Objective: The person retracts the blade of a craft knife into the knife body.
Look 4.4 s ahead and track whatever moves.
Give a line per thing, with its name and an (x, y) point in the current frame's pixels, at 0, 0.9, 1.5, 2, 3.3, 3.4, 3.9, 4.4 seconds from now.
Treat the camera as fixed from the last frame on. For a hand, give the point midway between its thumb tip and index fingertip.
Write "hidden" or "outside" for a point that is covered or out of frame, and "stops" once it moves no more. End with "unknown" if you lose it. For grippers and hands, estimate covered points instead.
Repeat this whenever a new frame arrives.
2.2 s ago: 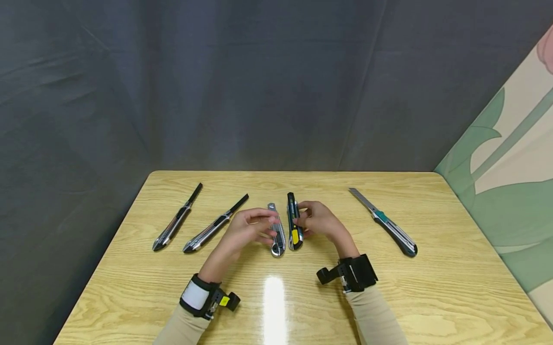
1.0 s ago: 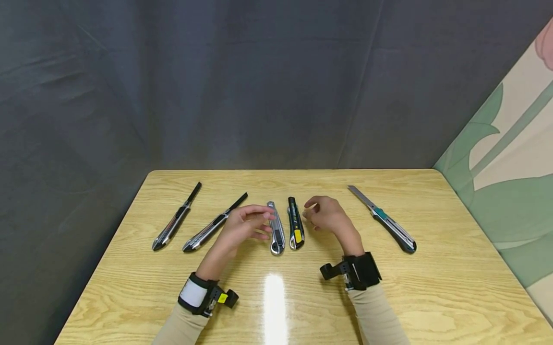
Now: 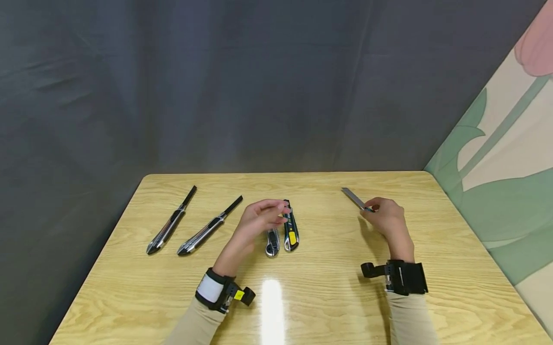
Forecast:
teal and silver craft knife: (369, 208) (373, 216) (370, 216) (348, 206) (309, 203) (309, 202) (306, 202) (304, 202)
left hand: (290, 205) (298, 205) (297, 205) (298, 208) (308, 215) (308, 216) (306, 213) (304, 212)
right hand: (370, 208) (377, 217) (371, 206) (350, 194) (314, 188) stops

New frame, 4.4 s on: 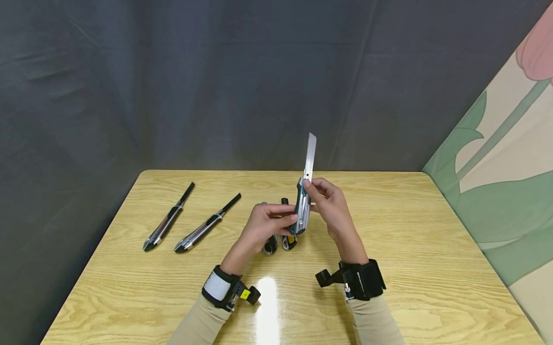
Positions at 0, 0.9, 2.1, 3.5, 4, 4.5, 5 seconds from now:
right hand: (310, 185) (310, 188) (307, 193) (301, 194) (302, 196) (302, 200) (301, 204)

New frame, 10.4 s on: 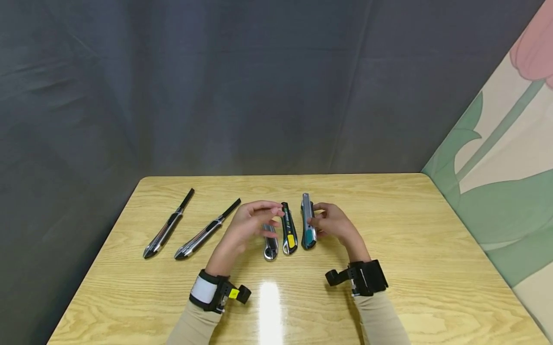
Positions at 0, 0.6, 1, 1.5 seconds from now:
left hand: (285, 208) (275, 204) (273, 202) (258, 199)

